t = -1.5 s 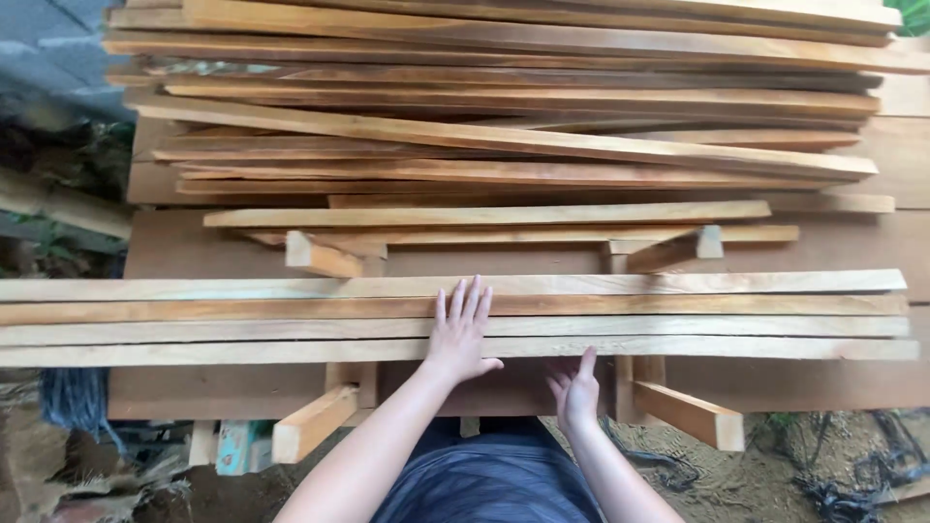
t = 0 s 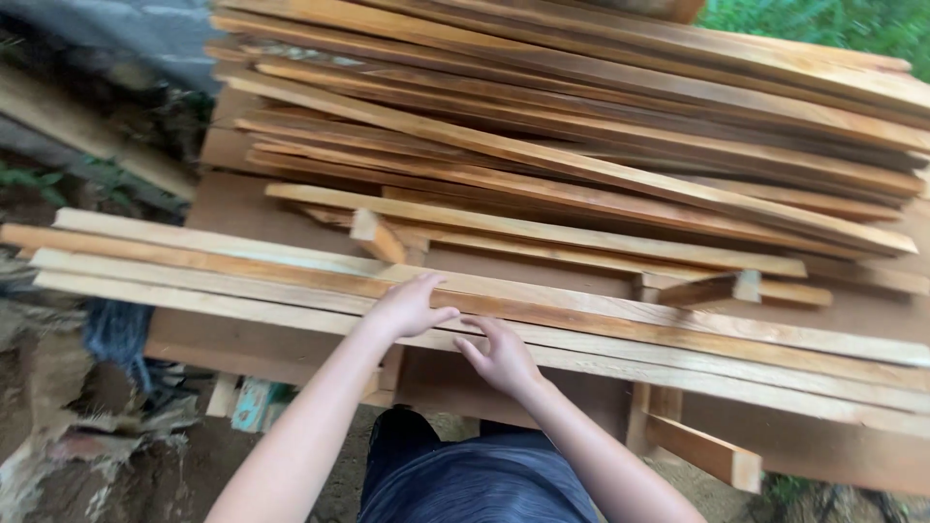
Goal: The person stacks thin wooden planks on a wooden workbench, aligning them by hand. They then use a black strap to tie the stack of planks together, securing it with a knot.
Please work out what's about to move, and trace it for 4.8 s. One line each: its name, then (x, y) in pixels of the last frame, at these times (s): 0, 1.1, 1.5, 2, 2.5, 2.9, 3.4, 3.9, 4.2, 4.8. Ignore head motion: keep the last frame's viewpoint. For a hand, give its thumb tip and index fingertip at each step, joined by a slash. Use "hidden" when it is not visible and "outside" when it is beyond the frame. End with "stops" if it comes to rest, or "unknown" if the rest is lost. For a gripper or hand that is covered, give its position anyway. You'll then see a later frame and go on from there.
stack of thin pale wooden planks: (472, 309) (434, 308) (441, 317) (429, 311) (427, 318) stops
black tying strap: hidden hidden hidden hidden hidden hidden (154, 359) (191, 361) (173, 338) (303, 268)
left hand: (455, 315)/(442, 275) (286, 310)/(242, 335) (265, 299)/(297, 308) (271, 327)/(296, 335) (137, 360)/(140, 357) (116, 336)/(118, 333) (129, 337)/(132, 335) (137, 341)/(124, 335) (144, 339)/(129, 333) (143, 339)/(114, 330)
right hand: (458, 342)/(463, 324) (302, 284)/(315, 256) (258, 276)/(317, 261) (250, 279)/(284, 252) (147, 331)/(166, 329) (162, 326)/(175, 320) (176, 319)/(185, 325) (202, 335)/(200, 331) (179, 353)/(183, 346) (282, 234)/(283, 231)

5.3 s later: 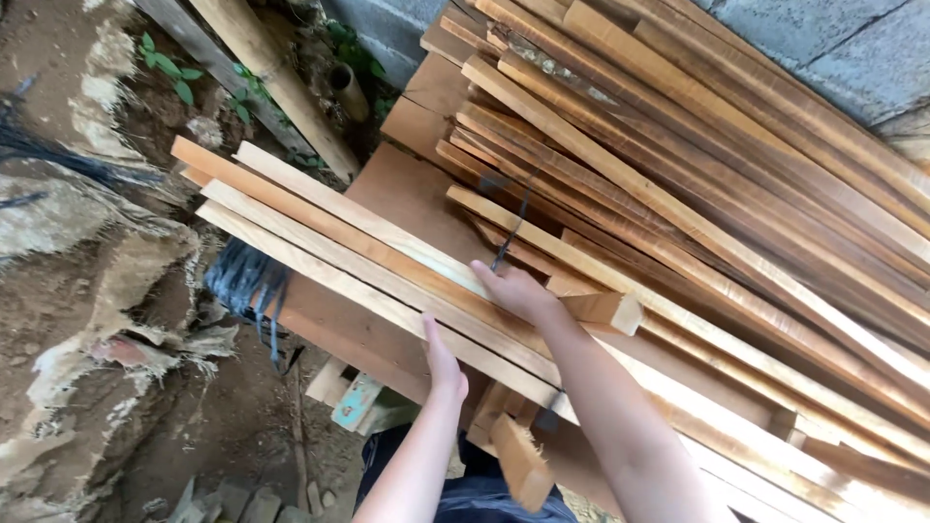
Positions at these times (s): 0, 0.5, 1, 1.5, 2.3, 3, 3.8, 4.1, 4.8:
stack of thin pale wooden planks: (599, 388) (585, 375) (584, 381) (592, 380) (617, 378) stops
black tying strap: (503, 261) (506, 263) (508, 266) (502, 299) (491, 361) (535, 289) (522, 293) (524, 295) (516, 310)
left hand: (425, 318)/(428, 326) (400, 347)/(425, 327) (421, 332)/(460, 318) (443, 349)/(456, 337) (456, 382)/(460, 404) (530, 309)/(526, 324) (566, 248)/(536, 253) (539, 287)/(524, 291) (537, 295)/(520, 306)
right hand: (473, 265)/(495, 279) (476, 253)/(500, 265) (474, 260)/(495, 276) (492, 266)/(508, 276) (526, 320)/(511, 318) (533, 279)/(527, 272) (530, 273)/(525, 281) (536, 264)/(529, 264) (536, 292)/(531, 279)

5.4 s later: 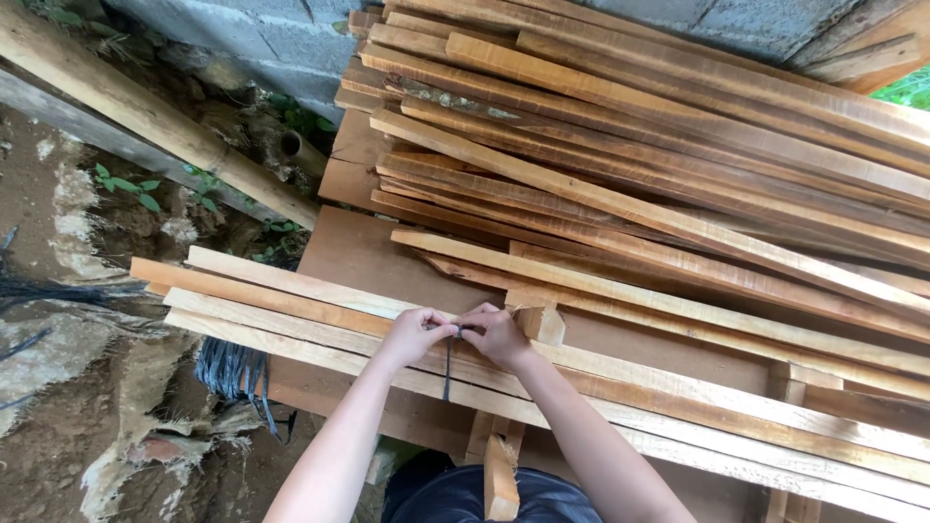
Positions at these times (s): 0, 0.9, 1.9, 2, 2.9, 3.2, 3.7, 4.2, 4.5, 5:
black tying strap: (450, 346) (464, 328) (461, 333) (461, 332) (457, 330) (454, 306) (462, 332) (466, 336) (463, 329) (464, 328)
left hand: (454, 330)/(450, 330) (465, 328)/(458, 350) (437, 299)/(440, 320) (437, 300)/(439, 320) (452, 315)/(450, 334) (449, 305)/(445, 325) (462, 333)/(457, 351) stops
right hand: (459, 336)/(455, 325) (470, 296)/(472, 306) (472, 279)/(465, 291) (471, 278)/(465, 292) (471, 274)/(463, 291) (460, 288)/(461, 292) (463, 301)/(461, 313) (463, 287)/(461, 309) (461, 311)/(463, 318) (463, 280)/(461, 298)

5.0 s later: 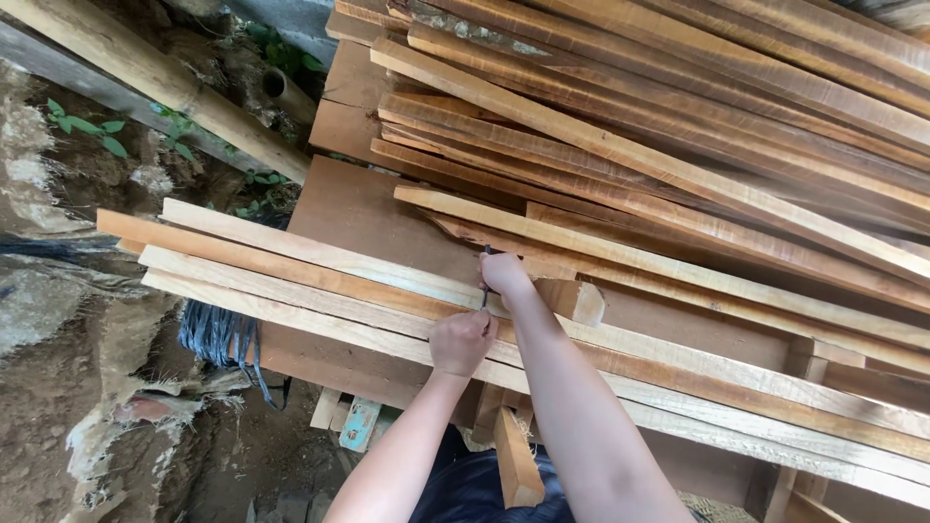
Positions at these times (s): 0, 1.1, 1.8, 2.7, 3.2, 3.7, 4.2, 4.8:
left hand: (488, 313)/(481, 332) (478, 315)/(475, 334) (482, 311)/(478, 331) (474, 284)/(478, 261) (482, 267)/(480, 270) (467, 296)/(477, 306) (462, 291)/(473, 303) (477, 300)/(475, 312)
right hand: (481, 249)/(478, 268) (481, 256)/(473, 264) (483, 274)/(480, 280) (484, 273)/(481, 279) (482, 279)/(476, 276) (491, 275)/(490, 285) (485, 289)/(484, 284) (496, 265)/(493, 277)

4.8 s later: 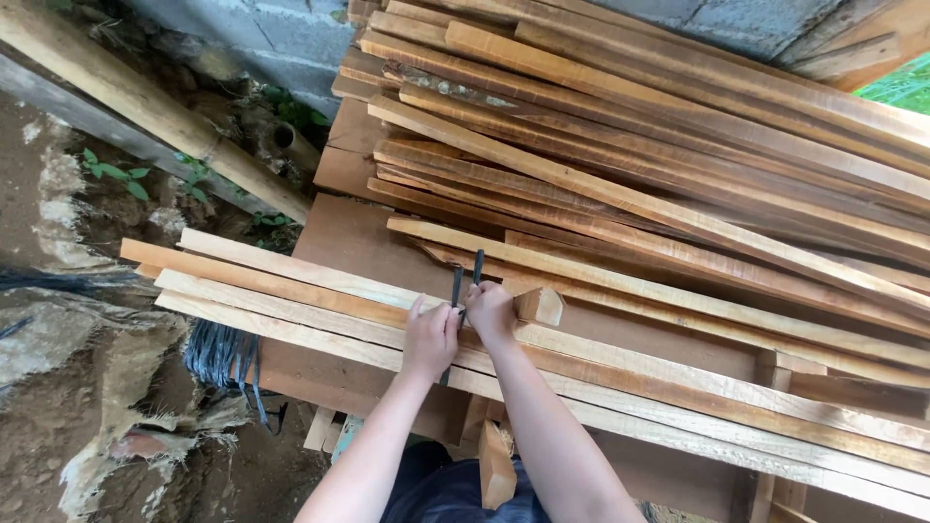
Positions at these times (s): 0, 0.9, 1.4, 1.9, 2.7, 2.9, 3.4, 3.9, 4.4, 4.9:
left hand: (454, 311)/(453, 322) (462, 325)/(459, 332) (455, 314)/(455, 330) (455, 318)/(455, 324) (454, 262)/(456, 275) (464, 261)/(468, 272) (445, 288)/(449, 290) (462, 298)/(458, 298) (462, 295)/(460, 296) (468, 300)/(463, 301)
right hand: (475, 282)/(473, 294) (465, 291)/(467, 296) (460, 293)/(464, 295) (459, 274)/(463, 283) (458, 289)/(459, 301) (460, 290)/(458, 296) (455, 288)/(456, 293) (461, 282)/(462, 297) (468, 302)/(466, 291) (474, 307)/(473, 308)

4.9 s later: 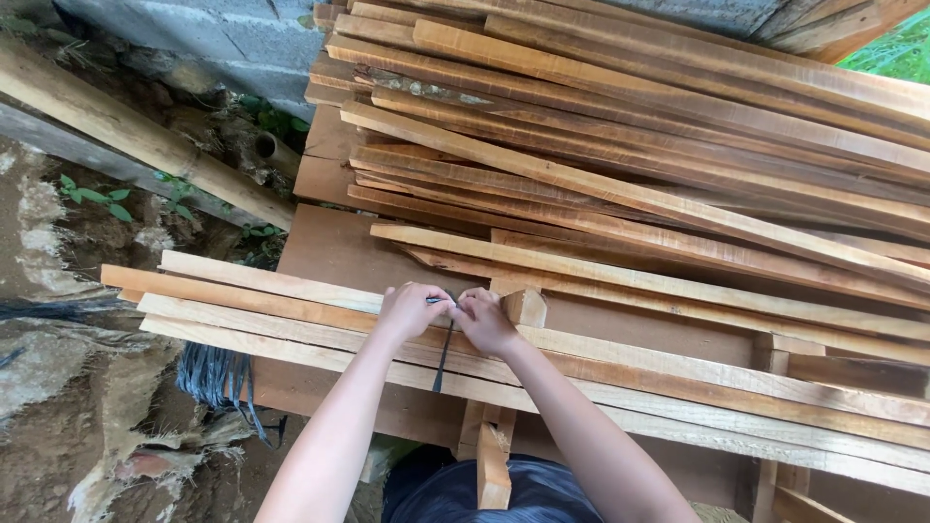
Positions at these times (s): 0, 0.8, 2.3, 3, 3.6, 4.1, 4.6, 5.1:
left hand: (450, 305)/(446, 305) (444, 299)/(443, 299) (456, 308)/(448, 312) (455, 301)/(453, 309) (434, 306)/(415, 290) (389, 354)/(406, 356) (397, 356)/(408, 356) (423, 367)/(423, 358)
right hand: (458, 311)/(458, 311) (475, 346)/(477, 342) (459, 269)/(454, 278) (456, 265)/(450, 276) (458, 261)/(453, 275) (403, 320)/(454, 323) (410, 322)/(457, 322) (417, 342)/(455, 315)

